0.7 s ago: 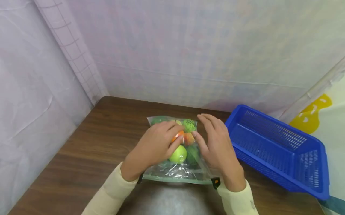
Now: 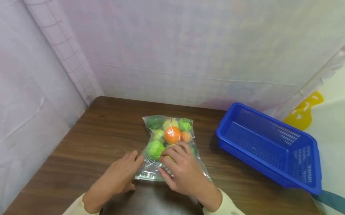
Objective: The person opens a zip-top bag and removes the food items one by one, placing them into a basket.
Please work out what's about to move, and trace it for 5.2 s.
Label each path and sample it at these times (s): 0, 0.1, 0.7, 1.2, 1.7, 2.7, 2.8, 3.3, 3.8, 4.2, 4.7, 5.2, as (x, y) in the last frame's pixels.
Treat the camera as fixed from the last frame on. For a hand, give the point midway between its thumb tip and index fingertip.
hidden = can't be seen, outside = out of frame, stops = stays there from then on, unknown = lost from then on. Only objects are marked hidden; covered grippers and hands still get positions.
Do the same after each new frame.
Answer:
clear zip-top bag: (170, 147) (170, 147) (172, 148) (176, 145) (177, 139) (171, 135) (171, 135) (169, 133) stops
left hand: (137, 176) (137, 171) (139, 168) (145, 155) (149, 147) (150, 140) (150, 139) (149, 136) (148, 135) (147, 133) (145, 132) (143, 130)
right hand: (158, 164) (157, 165) (154, 167) (150, 155) (155, 145) (162, 142) (163, 142) (166, 139) (169, 138) (172, 137) (174, 137) (177, 135)

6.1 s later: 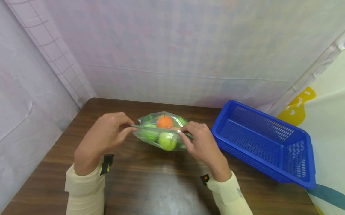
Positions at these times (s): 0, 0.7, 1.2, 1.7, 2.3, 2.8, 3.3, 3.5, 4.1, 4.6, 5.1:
left hand: (134, 128) (133, 128) (132, 129) (131, 129) (130, 130) (129, 130) (130, 131) (130, 132) (129, 135) (131, 140) (146, 144)
right hand: (178, 133) (183, 131) (188, 131) (193, 129) (198, 128) (203, 127) (205, 126) (205, 126) (204, 126) (202, 128) (200, 130)

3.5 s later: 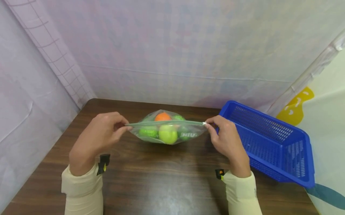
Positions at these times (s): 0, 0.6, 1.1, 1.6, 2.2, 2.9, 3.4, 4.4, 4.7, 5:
clear zip-top bag: (165, 127) (165, 128) (165, 130) (165, 134) (167, 137) (169, 138) (171, 140) (175, 133) stops
left hand: (129, 128) (128, 131) (130, 137) (145, 141) (151, 148) (158, 146) (161, 139) (165, 130) (168, 133) (171, 138)
right hand: (204, 124) (204, 124) (201, 126) (199, 128) (199, 130) (198, 134) (196, 136) (157, 145) (160, 140) (166, 144)

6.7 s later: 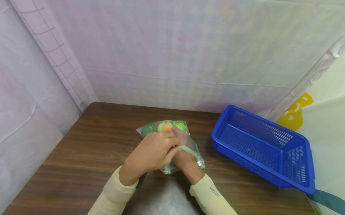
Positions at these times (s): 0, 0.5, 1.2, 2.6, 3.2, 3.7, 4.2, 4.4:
clear zip-top bag: (178, 142) (178, 141) (178, 138) (175, 136) (174, 139) (172, 145) (174, 144) hidden
orange: (168, 131) (168, 130) (169, 129) (168, 151) (170, 161) (189, 139) (223, 112) hidden
left hand: (175, 148) (173, 144) (172, 139) (169, 136) stops
right hand: (166, 136) (168, 137) (164, 140) (165, 150) (168, 162) (190, 143) (223, 117) unknown

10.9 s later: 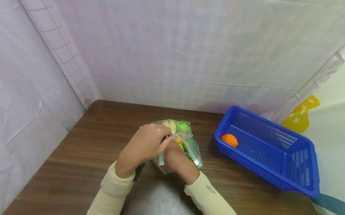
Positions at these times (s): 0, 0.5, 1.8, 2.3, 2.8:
clear zip-top bag: (179, 140) (177, 137) (174, 137) (172, 139) (172, 145)
bright green cabbage: hidden (164, 153) (171, 157) (178, 157) (198, 135)

